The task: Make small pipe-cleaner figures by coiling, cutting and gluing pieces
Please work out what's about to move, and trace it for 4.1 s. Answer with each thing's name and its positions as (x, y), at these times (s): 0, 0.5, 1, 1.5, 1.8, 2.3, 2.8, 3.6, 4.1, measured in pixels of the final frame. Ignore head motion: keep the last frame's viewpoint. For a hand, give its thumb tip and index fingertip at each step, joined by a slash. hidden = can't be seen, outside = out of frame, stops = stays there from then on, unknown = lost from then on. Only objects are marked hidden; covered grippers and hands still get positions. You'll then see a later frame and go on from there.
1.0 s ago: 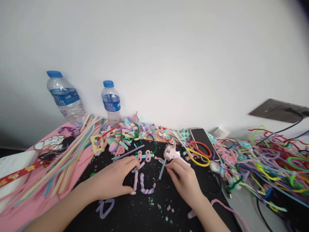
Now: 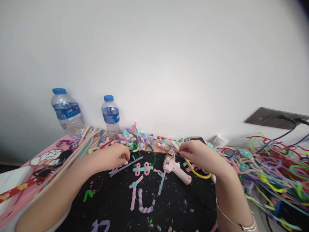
straight purple pipe cleaner: (127, 166) (136, 164) (121, 177) (129, 174) (134, 172) (134, 176) (154, 172) (163, 162) (161, 165)
left hand: (126, 161)/(127, 164) (128, 162)/(132, 163) (128, 156)/(129, 157) unknown
right hand: (183, 152)/(182, 160) (189, 155)/(187, 157) (201, 151)/(198, 153) (198, 150)/(197, 154) (203, 153)/(201, 156) (226, 164)/(222, 163) (203, 167)/(200, 169) (168, 164)/(172, 171) (173, 163)/(178, 173)

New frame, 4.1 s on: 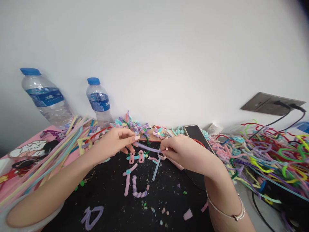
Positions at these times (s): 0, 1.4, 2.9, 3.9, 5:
straight purple pipe cleaner: (147, 148) (159, 142) (160, 147) (160, 148) (162, 154)
left hand: (143, 138)/(137, 143) (142, 147)/(140, 156) (140, 138)/(136, 150) (140, 136)/(141, 142) (141, 138)/(139, 148)
right hand: (166, 150)/(171, 158) (147, 143)/(151, 151) (140, 140)/(144, 149) (142, 138)/(146, 149) (148, 140)/(152, 149)

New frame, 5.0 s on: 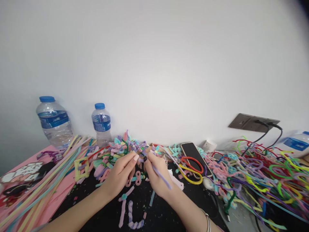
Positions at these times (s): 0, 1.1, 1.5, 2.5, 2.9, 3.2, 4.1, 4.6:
straight purple pipe cleaner: (159, 174) (158, 171) (158, 172) (129, 184) (131, 196) (126, 201) (126, 208) (126, 208)
pink hot glue gun: (171, 177) (171, 177) (171, 177) (163, 170) (166, 169) (171, 172) (161, 180) (161, 181)
left hand: (138, 158)/(136, 169) (140, 159)/(135, 171) (139, 158)/(132, 170) (132, 159)/(132, 166) (137, 179)/(139, 178) (137, 183)/(137, 192) (138, 187)/(139, 200) (138, 186)/(139, 199)
right hand: (145, 160)/(149, 169) (148, 161)/(151, 171) (147, 160)/(151, 170) (167, 171)/(165, 167) (172, 178)/(169, 171) (163, 177)/(164, 177) (155, 188)/(156, 189) (155, 188)/(154, 187)

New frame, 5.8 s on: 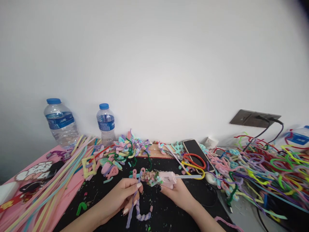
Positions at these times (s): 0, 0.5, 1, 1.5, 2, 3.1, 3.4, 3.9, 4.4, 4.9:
straight purple pipe cleaner: (133, 202) (133, 203) (133, 203) (132, 202) (132, 202) (131, 203) (129, 205) (129, 218) (129, 219) (132, 215)
pink hot glue gun: (165, 178) (166, 176) (164, 178) (166, 177) (167, 178) (172, 167) (167, 169) stops
left hand: (143, 181)/(142, 194) (144, 183)/(142, 195) (144, 182)/(142, 195) (144, 182)/(142, 195) (144, 182)/(142, 195) (143, 183)/(142, 196) (143, 186)/(143, 199) (145, 205)/(143, 223) (144, 209)/(141, 227) (147, 201)/(149, 216)
right hand: (159, 186)/(156, 182) (160, 184)/(157, 179) (159, 186)/(155, 180) (160, 185)/(156, 183) (160, 185)/(158, 185) (170, 172)/(167, 169) (177, 175)/(169, 163) (151, 196)/(145, 196) (149, 198)/(147, 199) (154, 196)/(153, 199)

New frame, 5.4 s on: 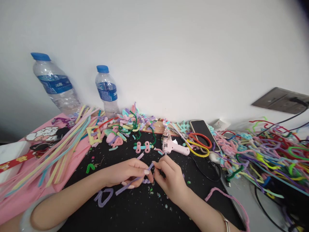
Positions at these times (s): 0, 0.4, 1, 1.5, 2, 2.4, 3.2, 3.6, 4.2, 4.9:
straight purple pipe cleaner: (136, 179) (134, 179) (131, 187) (132, 184) (136, 181) (137, 181) (139, 179) (141, 174) (142, 167) (141, 167)
left hand: (150, 171)/(151, 183) (150, 171)/(151, 183) (149, 182)/(148, 198) (149, 178)/(148, 193) (151, 174)/(151, 185) (151, 174)/(150, 184) (151, 171)/(149, 181) (149, 164)/(145, 172) (149, 157)/(143, 164) (149, 157)/(144, 165)
right hand: (156, 168)/(154, 172) (158, 168)/(151, 164) (153, 170)/(157, 183) (153, 169)/(159, 180) (157, 166)/(159, 175) (158, 164)/(159, 173) (169, 155)/(165, 153) (176, 152)/(174, 141) (164, 158)/(161, 152) (164, 157)/(161, 154)

